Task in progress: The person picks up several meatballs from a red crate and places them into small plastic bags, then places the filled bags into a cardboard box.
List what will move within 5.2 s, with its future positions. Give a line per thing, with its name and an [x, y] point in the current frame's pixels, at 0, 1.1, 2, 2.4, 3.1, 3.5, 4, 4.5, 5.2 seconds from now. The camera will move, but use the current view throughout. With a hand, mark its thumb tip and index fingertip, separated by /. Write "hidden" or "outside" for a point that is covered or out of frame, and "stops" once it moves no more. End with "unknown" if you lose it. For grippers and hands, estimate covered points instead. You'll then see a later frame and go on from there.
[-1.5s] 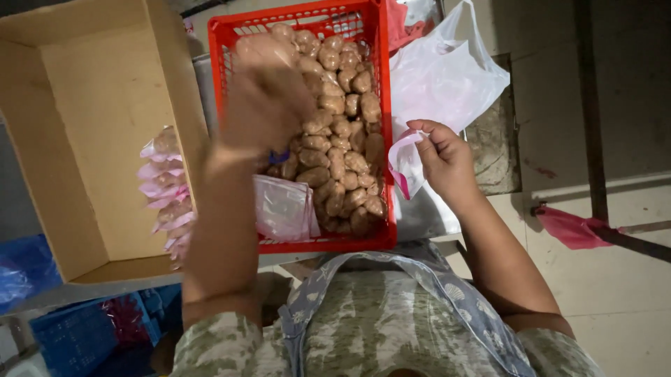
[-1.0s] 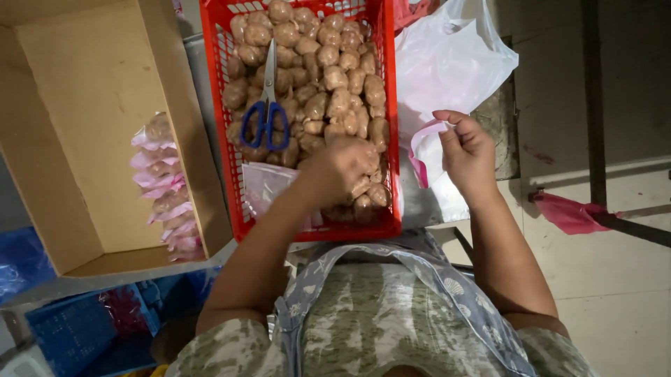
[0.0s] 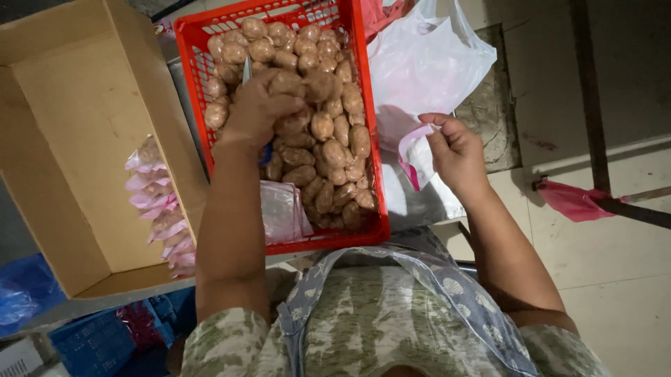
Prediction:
small pink and clear plastic bag: [417, 156] [348, 128] [292, 141] [266, 180] [300, 165] [309, 159] stops
bunch of brown meatballs: [298, 90] [307, 149] [289, 155] [275, 178] [290, 167] [296, 153] [306, 142] [308, 157] [308, 156]
left hand: [302, 102]/[298, 85] [304, 179]/[299, 168] [284, 147]/[273, 146] [231, 162]/[244, 164] [276, 188]/[257, 146] [273, 165]/[274, 151] [283, 186]/[306, 162] [278, 186]/[271, 184] [284, 167]/[286, 155]
right hand: [429, 128]/[421, 122] [350, 96]/[340, 86] [276, 190]/[282, 185] [316, 144]/[321, 83] [298, 171]/[298, 148] [304, 159]/[307, 151] [306, 161]/[320, 151] [319, 145]/[315, 168] [311, 143]/[303, 158]

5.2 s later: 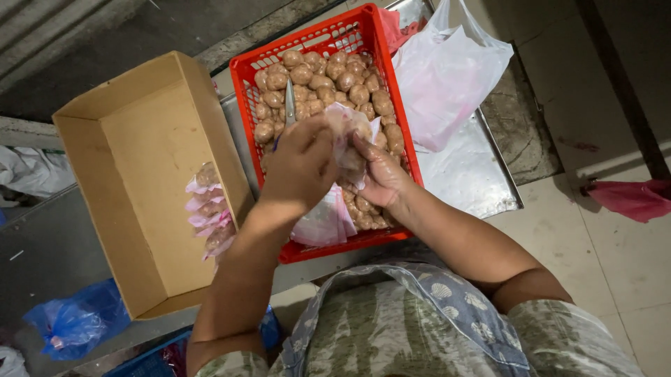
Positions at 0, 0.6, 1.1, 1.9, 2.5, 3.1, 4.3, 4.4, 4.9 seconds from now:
small pink and clear plastic bag: [351, 141] [353, 150] [350, 152] [367, 147] [349, 142] [354, 145] [339, 153] stops
bunch of brown meatballs: [351, 141] [345, 144] [334, 129] [352, 136] [343, 134] [348, 137] [340, 148] stops
left hand: [331, 150]/[333, 137] [339, 163]/[337, 166] [270, 128]/[278, 146] [341, 168]/[340, 147] [339, 159]/[326, 142] [332, 175]/[334, 138] [308, 170]/[315, 162] [307, 164]/[316, 155] [319, 173]/[323, 156]
right hand: [353, 131]/[346, 147] [364, 137]/[340, 144] [358, 158]/[344, 133] [375, 148]/[356, 126] [347, 144]/[343, 127] [358, 144]/[357, 140] [345, 150]/[339, 159] [338, 148]/[332, 161] [336, 147]/[330, 157]

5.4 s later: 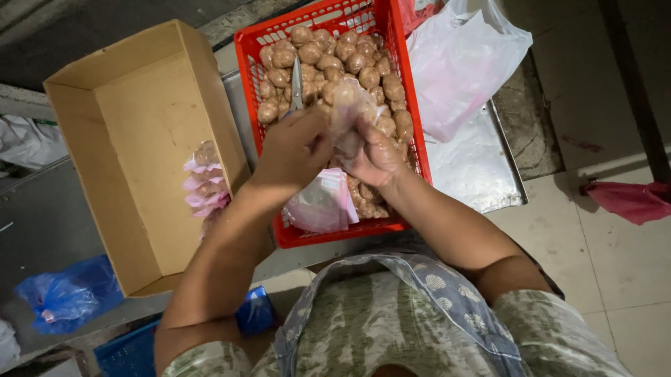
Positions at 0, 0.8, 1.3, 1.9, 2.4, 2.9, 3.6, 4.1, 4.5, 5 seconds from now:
bunch of brown meatballs: [349, 110] [339, 117] [346, 111] [353, 125] [349, 125] [361, 119] [352, 118] [351, 119] [346, 119] [346, 127]
left hand: [330, 137]/[331, 136] [317, 127]/[321, 117] [330, 124]/[325, 121] [320, 97]/[319, 106] [329, 140]/[318, 104] [335, 132]/[335, 107] [317, 118]/[319, 119] [317, 120]/[313, 113] [329, 129]/[326, 125] [328, 114]/[319, 127]
right hand: [363, 120]/[342, 121] [350, 128]/[334, 112] [346, 137]/[330, 119] [377, 103]/[337, 113] [377, 96]/[324, 106] [377, 116]/[352, 110] [375, 106]/[338, 98] [349, 121]/[354, 108] [353, 128]/[351, 113] [348, 144]/[347, 123]

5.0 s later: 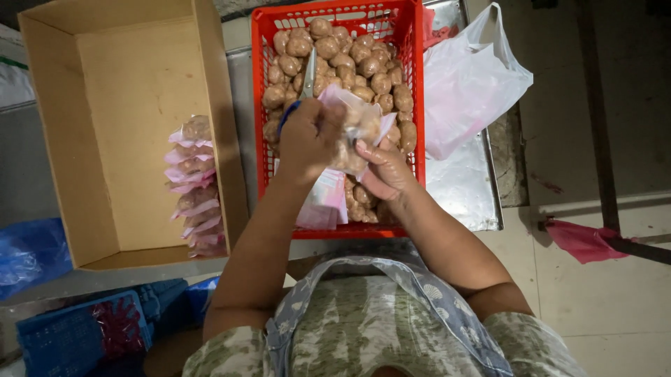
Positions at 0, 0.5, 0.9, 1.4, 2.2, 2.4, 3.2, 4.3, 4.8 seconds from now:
small pink and clear plastic bag: [354, 128] [363, 133] [364, 133] [368, 143] [323, 156] [203, 144] [197, 119] [186, 116] [186, 116]
small pink and clear plastic bag: hidden hidden hidden hidden hidden [306, 192] [306, 192] [305, 191] [293, 182]
bunch of brown meatballs: [354, 128] [366, 136] [368, 137] [368, 143] [325, 158] [208, 145] [196, 113] [188, 111] [188, 111]
left hand: [343, 111]/[329, 123] [343, 102]/[336, 115] [376, 120]/[351, 126] [353, 124]/[351, 133] [292, 143]/[298, 148] [177, 149]/[166, 142] [176, 129]/[175, 130] [270, 177]/[273, 166] [254, 170]/[261, 161]
right hand: [353, 144]/[354, 124] [394, 123]/[364, 117] [403, 111]/[363, 109] [352, 141]/[368, 129] [378, 123]/[351, 130] [397, 138]/[388, 129] [401, 139]/[400, 133] [341, 165]/[341, 156] [357, 157]/[354, 151]

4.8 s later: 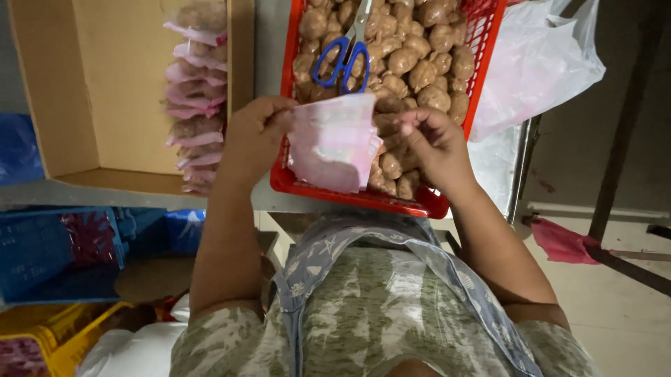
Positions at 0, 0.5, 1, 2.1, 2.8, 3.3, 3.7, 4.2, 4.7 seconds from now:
small pink and clear plastic bag: [330, 138] [371, 148] [373, 139] [451, 137] [497, 95] [500, 98] [539, 95] [562, 107] [618, 104]
blue-handled scissors: [354, 36] [354, 36] [354, 36] [354, 36] [354, 36] [354, 36] [350, 42] [351, 29] [539, 70]
left hand: [285, 112]/[295, 104] [305, 151]/[323, 151] [313, 130]/[332, 122] [443, 124]/[439, 120] [512, 112]/[490, 87] [460, 89]/[455, 52] [366, 46]/[342, 17] [367, 25]/[348, 22] [539, 63]/[545, 28]
right hand: [406, 124]/[403, 116] [414, 114]/[397, 111] [391, 127]/[384, 127] [450, 123]/[443, 132] [499, 105]/[513, 90] [528, 96]/[539, 74] [581, 88]/[583, 68] [604, 98]/[603, 84] [668, 93]/[667, 82]

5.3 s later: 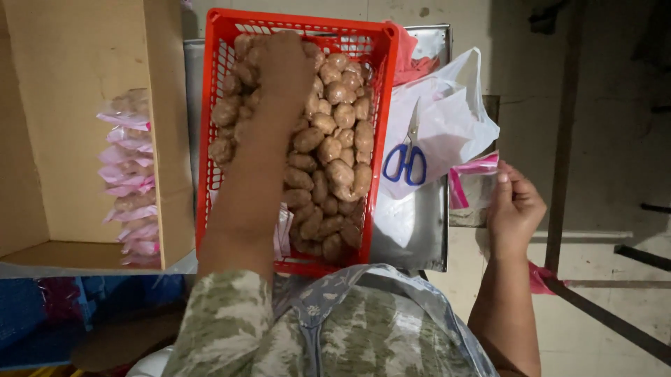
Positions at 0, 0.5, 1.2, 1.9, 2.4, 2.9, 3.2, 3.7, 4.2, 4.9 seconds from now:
small pink and clear plastic bag: [473, 181] [457, 189] [368, 150] [311, 157] [321, 139] [314, 138] [294, 142] [284, 149] [292, 157] [309, 156]
bunch of brown meatballs: hidden [286, 43] [236, 113] [294, 200] [296, 201] [315, 145] [295, 152] [284, 149] [294, 149] [306, 146]
left hand: [305, 61]/[299, 46] [288, 50]/[281, 45] [222, 131]/[244, 64] [296, 211]/[316, 170] [302, 165]/[300, 163] [299, 170]/[300, 148] [265, 148]/[264, 126] [265, 152]/[262, 136] [269, 175]/[269, 171] [281, 186]/[280, 172]
right hand: [503, 176]/[498, 171] [488, 181]/[483, 175] [397, 130]/[392, 111] [331, 135]/[317, 127] [290, 162]/[285, 157] [287, 177]/[283, 163] [245, 197]/[243, 183] [293, 182]/[303, 162] [291, 178]/[295, 157] [315, 166]/[316, 157]

